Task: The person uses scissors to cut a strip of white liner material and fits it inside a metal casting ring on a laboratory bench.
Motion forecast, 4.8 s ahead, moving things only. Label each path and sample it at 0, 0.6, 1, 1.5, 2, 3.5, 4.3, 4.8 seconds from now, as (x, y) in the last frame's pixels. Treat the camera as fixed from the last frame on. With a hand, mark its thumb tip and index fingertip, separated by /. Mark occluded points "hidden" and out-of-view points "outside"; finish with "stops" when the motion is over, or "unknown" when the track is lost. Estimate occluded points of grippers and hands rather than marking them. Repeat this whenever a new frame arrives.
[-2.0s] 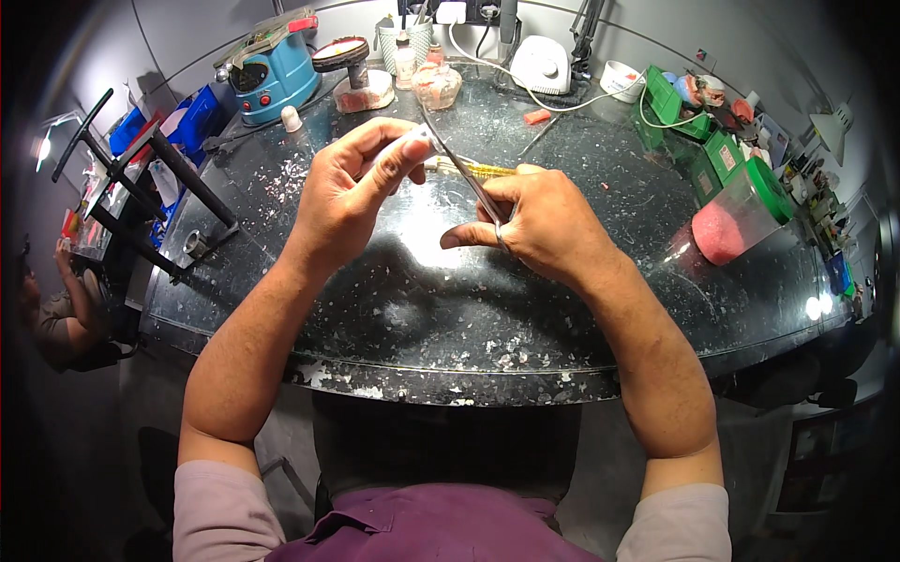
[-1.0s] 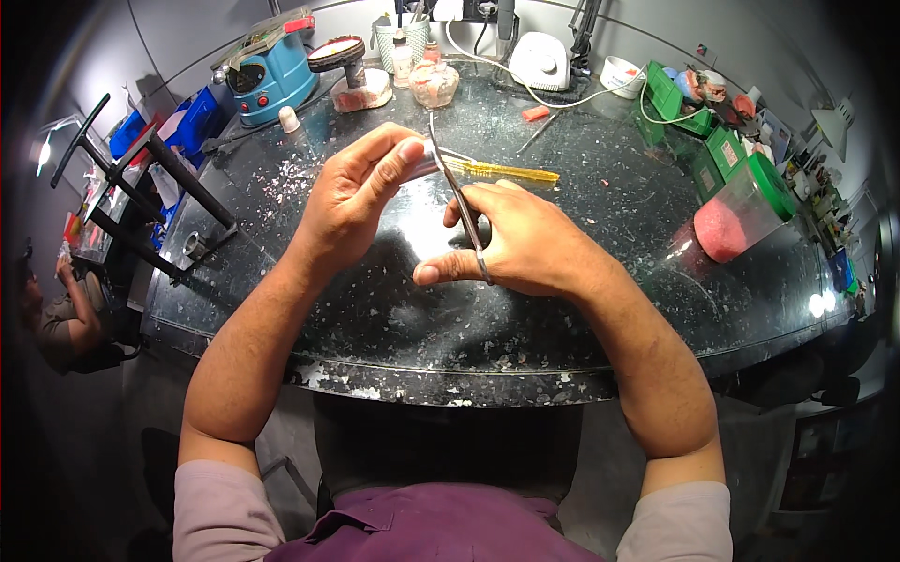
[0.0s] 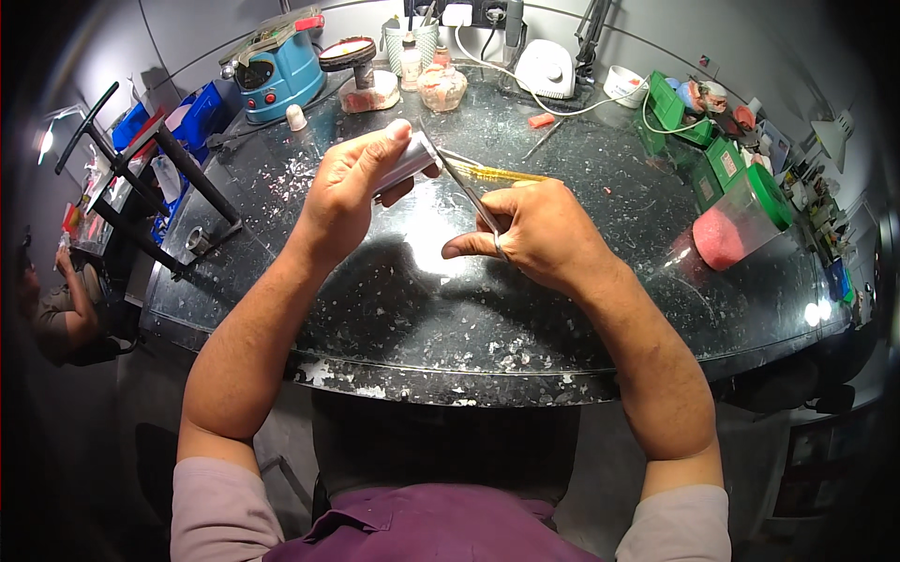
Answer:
metal scissors: (460, 181) (464, 176) (476, 180) (481, 177) (469, 179) (485, 182) (475, 183) (472, 188)
silver metal cylinder (casting ring): (406, 160) (393, 156) (378, 167) (371, 160) (381, 175) hidden (403, 158) (408, 148)
left hand: (397, 125)/(429, 155) (384, 119)/(418, 153) (374, 113)/(394, 159) (356, 122)/(380, 136) (387, 133)/(394, 171) (422, 142)/(426, 169) (387, 138)/(412, 125) (378, 124)/(427, 118)
right hand: (447, 254)/(497, 235) (441, 253)/(505, 242) (440, 257)/(484, 207) (441, 237)/(485, 157) (437, 250)/(452, 166) (449, 257)/(456, 169) (434, 263)/(462, 188) (433, 267)/(454, 173)

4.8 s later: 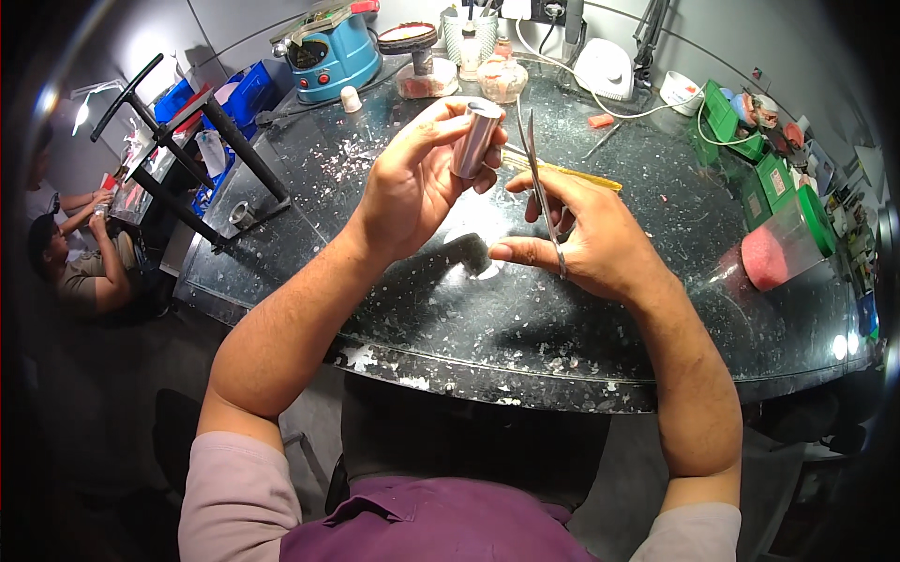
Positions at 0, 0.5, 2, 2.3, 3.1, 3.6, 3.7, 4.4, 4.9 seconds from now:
metal scissors: (537, 184) (541, 181) (541, 167) (537, 164) (542, 178) (539, 180) (538, 177) (532, 175) (545, 172)
silver metal cylinder (casting ring): (475, 138) (470, 144) (506, 153) (497, 152) (482, 141) (493, 158) (493, 161) (477, 143) (459, 142)
left hand: (447, 110)/(495, 109) (442, 108)/(506, 121) (509, 149)/(519, 152) (495, 134)/(512, 149) (509, 158)/(498, 127) (512, 176)/(511, 136) (515, 182)/(512, 139) (475, 122)/(496, 137) (440, 101)/(489, 136)
right hand: (494, 261)/(519, 167) (495, 261)/(522, 162) (520, 244)/(556, 181) (528, 236)/(568, 203) (503, 251)/(559, 237) (503, 259)/(555, 220) (505, 258)/(558, 218) (515, 247)/(570, 235) (502, 249)/(547, 209)

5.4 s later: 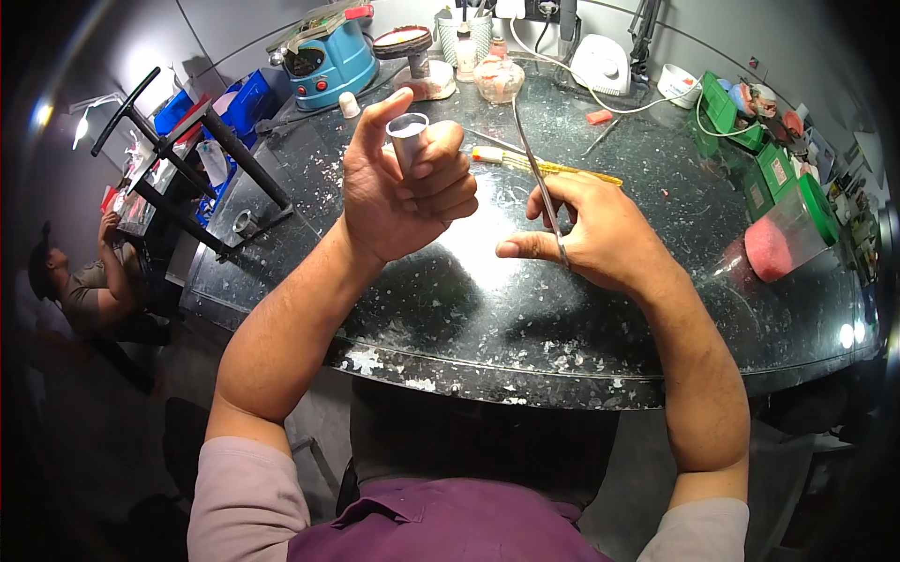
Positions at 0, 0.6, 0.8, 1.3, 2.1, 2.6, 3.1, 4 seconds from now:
silver metal cylinder (casting ring): (409, 145) (458, 144) (467, 139) (467, 145) (495, 170) (479, 159) (491, 161) (470, 160)
left hand: (399, 87)/(413, 165) (438, 106)/(485, 130) (455, 119)/(487, 130) (455, 119)/(487, 151) (496, 133)/(511, 167) (477, 115)/(501, 173) (497, 142)/(501, 153) (470, 122)/(499, 176)
right hand: (505, 256)/(553, 215) (502, 246)/(554, 204) (504, 245)/(554, 203) (500, 253)/(547, 201) (511, 269)/(558, 209) (519, 256)/(566, 225) (512, 272)/(554, 209) (521, 252)/(571, 222)

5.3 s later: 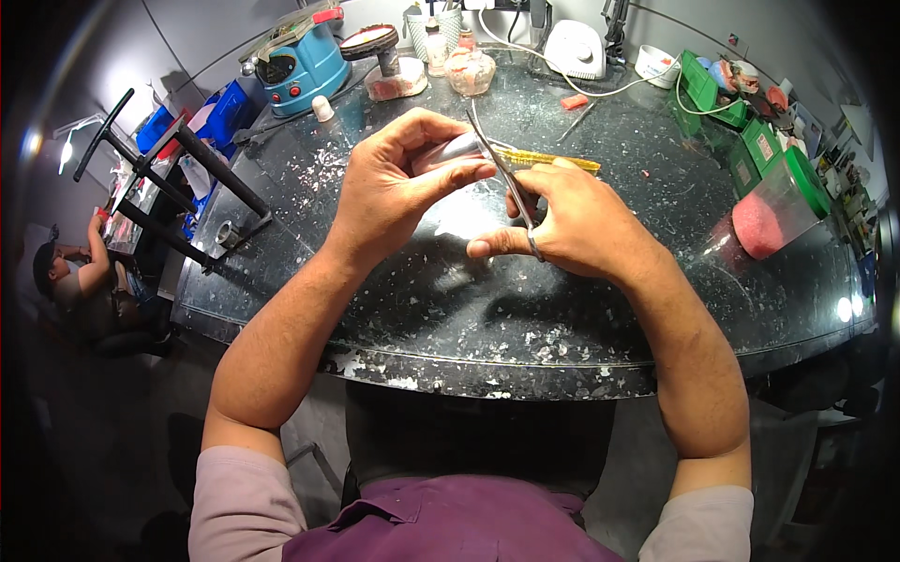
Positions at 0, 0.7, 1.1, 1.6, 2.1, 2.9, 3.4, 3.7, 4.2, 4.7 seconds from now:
metal scissors: (502, 169) (511, 171) (525, 177) (514, 166) (507, 170) (502, 158) (504, 169) (502, 166) (499, 159) (505, 164)
silver metal cylinder (casting ring): (447, 155) (448, 134) (458, 143) (454, 141) (453, 148) (443, 141) (447, 142) (453, 147) (451, 143) (443, 128)
left hand: (483, 172)/(470, 139) (466, 131)/(470, 128) (493, 153)/(478, 128) (482, 152)/(476, 122) (483, 163)/(472, 127) (475, 151)/(461, 126) (470, 143)/(466, 130) (475, 153)/(471, 137) (451, 124)/(465, 143) (466, 142)/(448, 110)
right hand: (477, 256)/(533, 211) (494, 235)/(551, 215) (489, 240)/(541, 221) (475, 245)/(523, 196) (473, 255)/(527, 205) (481, 235)/(547, 214) (470, 248)/(531, 229) (473, 257)/(530, 214) (483, 242)/(543, 210) (470, 235)/(509, 192)

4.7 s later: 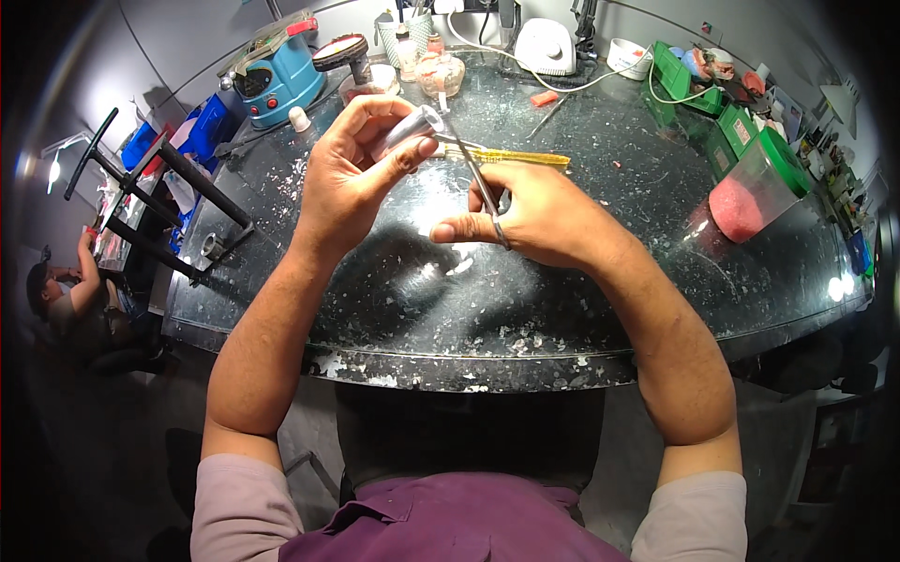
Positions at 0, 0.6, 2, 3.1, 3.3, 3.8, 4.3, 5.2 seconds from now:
metal scissors: (471, 163) (468, 167) (465, 163) (534, 101) (536, 101) (551, 109) (557, 94) (506, 115)
silver metal cylinder (casting ring): (408, 132) (416, 149) (415, 132) (457, 169) (463, 169) (468, 170) (473, 177) (460, 193)
left hand: (431, 145)/(413, 115) (443, 164)/(430, 124) (409, 127)/(426, 131) (480, 174)/(478, 168) (481, 177)/(484, 171) (469, 158)/(477, 150) (476, 168)/(487, 159) (465, 174)/(482, 171)
right hand: (439, 234)/(479, 191) (440, 249)/(502, 220) (437, 250)/(502, 227) (485, 162)/(497, 158) (488, 165)/(496, 162) (484, 160)/(494, 144) (492, 150)/(497, 137) (478, 178)/(503, 153)

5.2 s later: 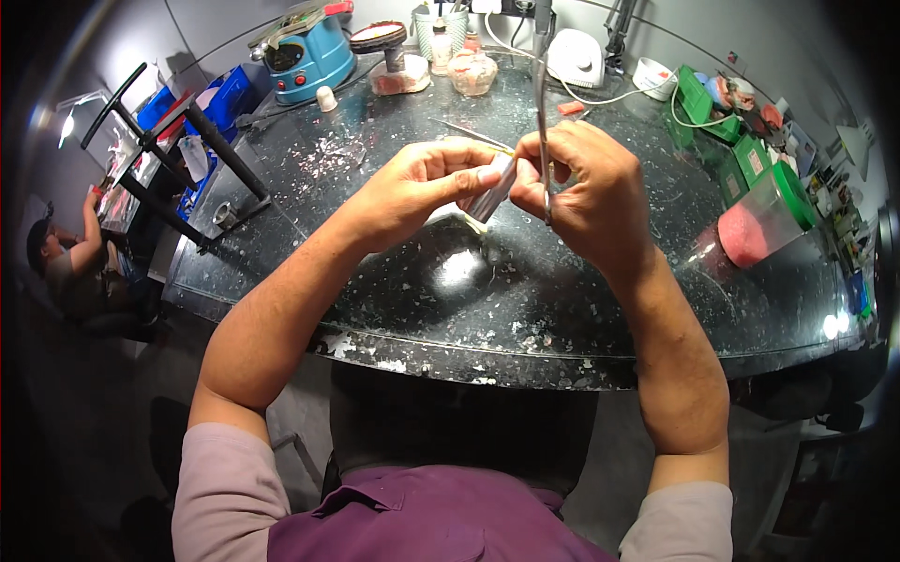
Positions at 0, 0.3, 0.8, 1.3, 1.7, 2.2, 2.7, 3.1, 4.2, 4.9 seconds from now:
metal scissors: (541, 119) (645, 88) (586, 99) (542, 112) (532, 138) (557, 112) (535, 114) (525, 137) (500, 171) (503, 165)
silver metal cylinder (casting ring): (488, 188) (497, 192) (485, 155) (483, 149) (488, 146) (441, 107) (458, 129) (433, 143) (457, 144) (453, 150)
left hand: (496, 171)/(509, 170) (497, 191)/(511, 170) (479, 160)/(481, 125) (486, 178)/(486, 116) (474, 162)/(489, 117) (447, 125)/(429, 78) (434, 115)/(466, 113) (405, 86)/(457, 137) (459, 150)/(464, 150) (470, 165)/(473, 133)
right hand: (508, 176)/(533, 156) (558, 122)/(571, 116) (501, 165)/(520, 149) (497, 177)/(505, 140) (506, 168)/(512, 115) (497, 169)/(515, 108) (479, 188)/(505, 140) (469, 207)/(502, 153) (477, 263)/(499, 170) (474, 253)/(499, 150)

